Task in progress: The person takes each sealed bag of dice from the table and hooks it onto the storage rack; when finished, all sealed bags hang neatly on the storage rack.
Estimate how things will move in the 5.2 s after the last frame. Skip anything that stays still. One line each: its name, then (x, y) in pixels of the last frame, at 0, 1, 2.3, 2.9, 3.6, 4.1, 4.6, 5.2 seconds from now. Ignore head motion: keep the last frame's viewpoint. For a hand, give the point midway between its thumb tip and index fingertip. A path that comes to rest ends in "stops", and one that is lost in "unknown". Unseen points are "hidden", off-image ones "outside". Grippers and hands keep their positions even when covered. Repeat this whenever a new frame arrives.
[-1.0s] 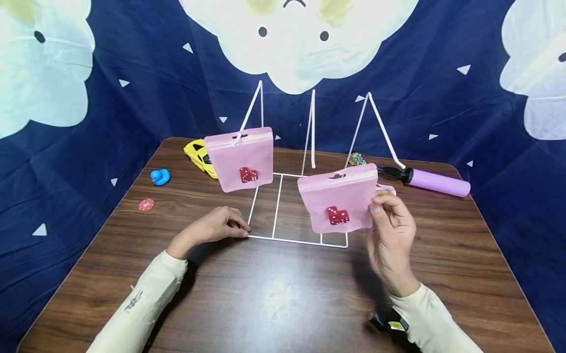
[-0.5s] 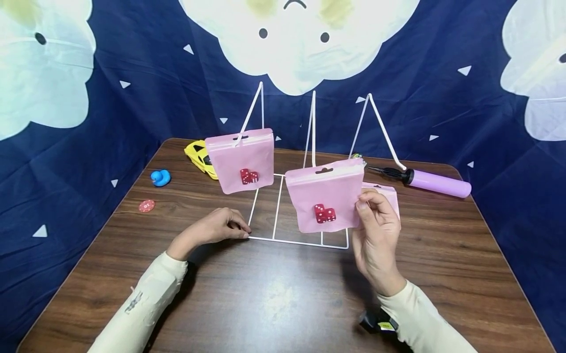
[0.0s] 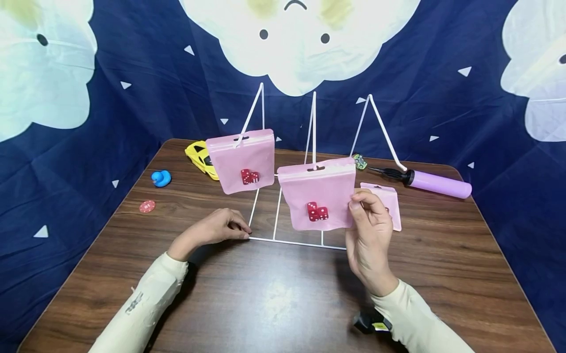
pink bag of red dice: (317, 195) (312, 182) stops
right hand: (346, 198) (344, 193) (343, 190) (370, 185) (400, 193) (416, 198) (406, 207) (400, 209)

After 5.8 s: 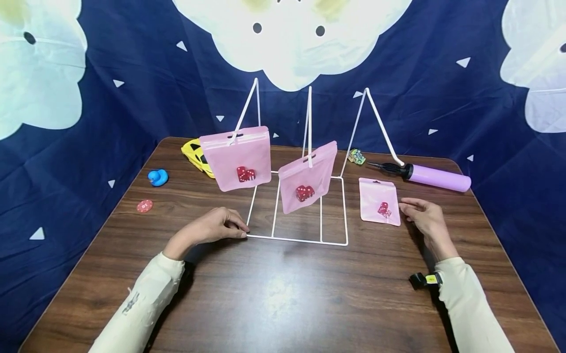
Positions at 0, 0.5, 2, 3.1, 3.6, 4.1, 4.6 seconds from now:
pink bag of red dice: (378, 201) (376, 202) (380, 210) (380, 212) (379, 206) (386, 195) (401, 181)
right hand: (395, 203) (388, 203) (394, 206) (392, 209) (395, 203) (401, 197) (420, 187)

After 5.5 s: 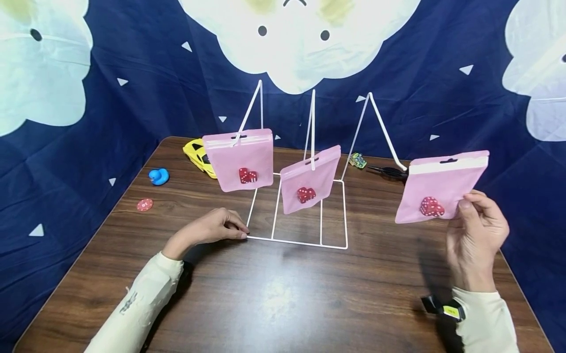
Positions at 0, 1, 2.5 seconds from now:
pink bag of red dice: (440, 187) (411, 199) (377, 170)
right hand: (455, 197) (427, 209) (416, 202)

